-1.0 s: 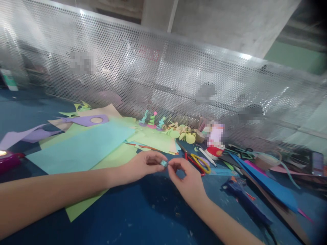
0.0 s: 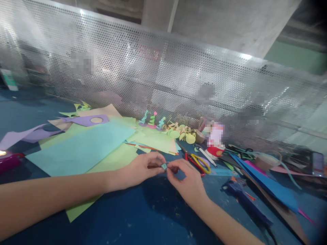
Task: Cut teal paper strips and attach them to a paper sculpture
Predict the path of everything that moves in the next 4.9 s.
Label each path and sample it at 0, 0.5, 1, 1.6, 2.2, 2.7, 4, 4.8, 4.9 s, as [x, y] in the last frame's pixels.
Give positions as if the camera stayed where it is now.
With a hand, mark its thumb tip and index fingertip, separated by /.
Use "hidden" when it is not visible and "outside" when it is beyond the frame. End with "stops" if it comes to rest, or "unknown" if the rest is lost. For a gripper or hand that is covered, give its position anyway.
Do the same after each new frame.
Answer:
left hand: [164, 171]/[166, 166] [166, 173]/[169, 168] [165, 164]/[167, 162] [165, 169]/[167, 163] [165, 168]/[166, 163] [165, 171]/[167, 166] [165, 163]/[167, 161] stops

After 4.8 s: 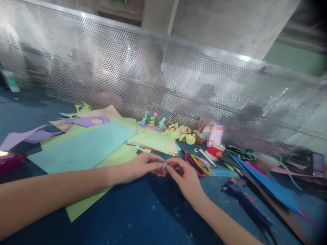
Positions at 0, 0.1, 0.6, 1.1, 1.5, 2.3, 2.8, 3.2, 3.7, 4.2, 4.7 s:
left hand: [166, 165]/[170, 167] [166, 165]/[170, 169] [165, 164]/[168, 167] [166, 165]/[170, 169] [166, 168]/[170, 168] [163, 171]/[167, 170] [165, 168]/[167, 168] [163, 167]/[166, 166] [162, 171]/[166, 169] [162, 169]/[168, 167] [162, 167]/[167, 165]
right hand: [168, 166]/[166, 163] [168, 166]/[165, 164] [168, 166]/[166, 163] [167, 168]/[167, 163] [167, 168]/[166, 164] [165, 170]/[166, 168] [167, 166]/[166, 165] [168, 166]/[168, 166] [168, 170]/[167, 169] [167, 168]/[168, 169] [167, 166]/[170, 166]

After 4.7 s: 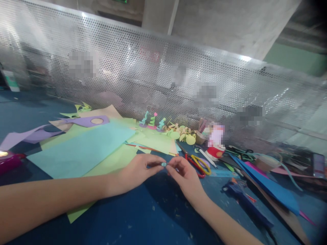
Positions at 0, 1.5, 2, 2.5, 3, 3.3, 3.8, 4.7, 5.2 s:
small folded teal paper piece: [164, 165] [165, 165] [165, 169] [165, 167] [165, 165] [166, 167] [164, 167] [165, 168] [165, 173]
left hand: [163, 167]/[168, 166] [166, 167]/[167, 165] [165, 173]/[167, 169] [165, 171]/[167, 168] [165, 170]/[165, 166] [165, 172]/[165, 168] [165, 173]/[165, 167] [165, 172]/[167, 167] [165, 176]/[168, 173]
right hand: [168, 167]/[170, 167] [169, 169]/[168, 167] [170, 172]/[169, 172] [170, 171]/[169, 171] [169, 171]/[168, 171] [172, 172]/[170, 172] [171, 173]/[168, 175] [170, 171]/[169, 170] [171, 176]/[169, 177]

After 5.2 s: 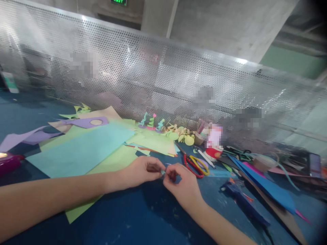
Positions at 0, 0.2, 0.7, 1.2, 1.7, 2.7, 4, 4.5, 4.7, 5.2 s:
small folded teal paper piece: [163, 173] [164, 170] [164, 167] [164, 171] [164, 170] [163, 168] [164, 168] [162, 166] [162, 164] [164, 168]
left hand: [163, 176]/[166, 173] [163, 174]/[166, 170] [164, 171]/[165, 168] [165, 175]/[166, 171] [165, 175]/[166, 171] [162, 171]/[164, 168] [164, 171]/[167, 168] [164, 171]/[164, 167] [164, 170]/[165, 164] [164, 173]/[166, 168]
right hand: [169, 176]/[167, 177] [169, 174]/[168, 175] [169, 172]/[167, 171] [170, 175]/[168, 177] [170, 175]/[167, 175] [169, 171]/[167, 171] [169, 173]/[168, 174] [169, 171]/[167, 171] [170, 169]/[168, 167] [170, 172]/[168, 172]

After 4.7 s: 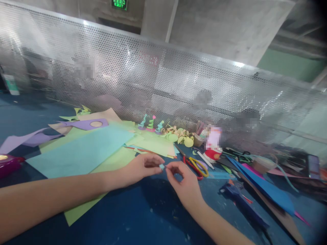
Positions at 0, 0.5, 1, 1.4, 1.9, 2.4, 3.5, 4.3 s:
small folded teal paper piece: [161, 166] [163, 169] [164, 173] [164, 168] [164, 168] [163, 168] [164, 166] [163, 166]
right hand: [169, 170]/[167, 169] [169, 174]/[167, 173] [170, 176]/[168, 177] [168, 173]/[167, 172] [169, 172]/[167, 174] [169, 170]/[167, 169] [168, 168]/[166, 168] [167, 168]/[165, 164]

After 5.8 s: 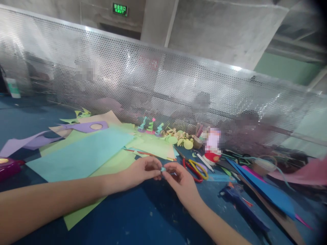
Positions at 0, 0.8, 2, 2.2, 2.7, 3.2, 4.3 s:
purple paper circle: hidden hidden hidden hidden [189, 153] [173, 183] [177, 178]
large teal paper sheet: [82, 154] [82, 154] [82, 154] [82, 154] [82, 154] [82, 156] [111, 143]
left hand: [163, 174]/[163, 171] [162, 172]/[163, 168] [161, 182]/[168, 173] [161, 183]/[168, 177] [157, 158]/[160, 163] [127, 144]/[123, 141] [135, 142]/[139, 143]
right hand: [165, 173]/[164, 168] [164, 174]/[164, 169] [201, 166]/[200, 163] [200, 165]/[200, 162] [195, 151]/[191, 150] [175, 176]/[171, 175] [180, 168]/[180, 167]

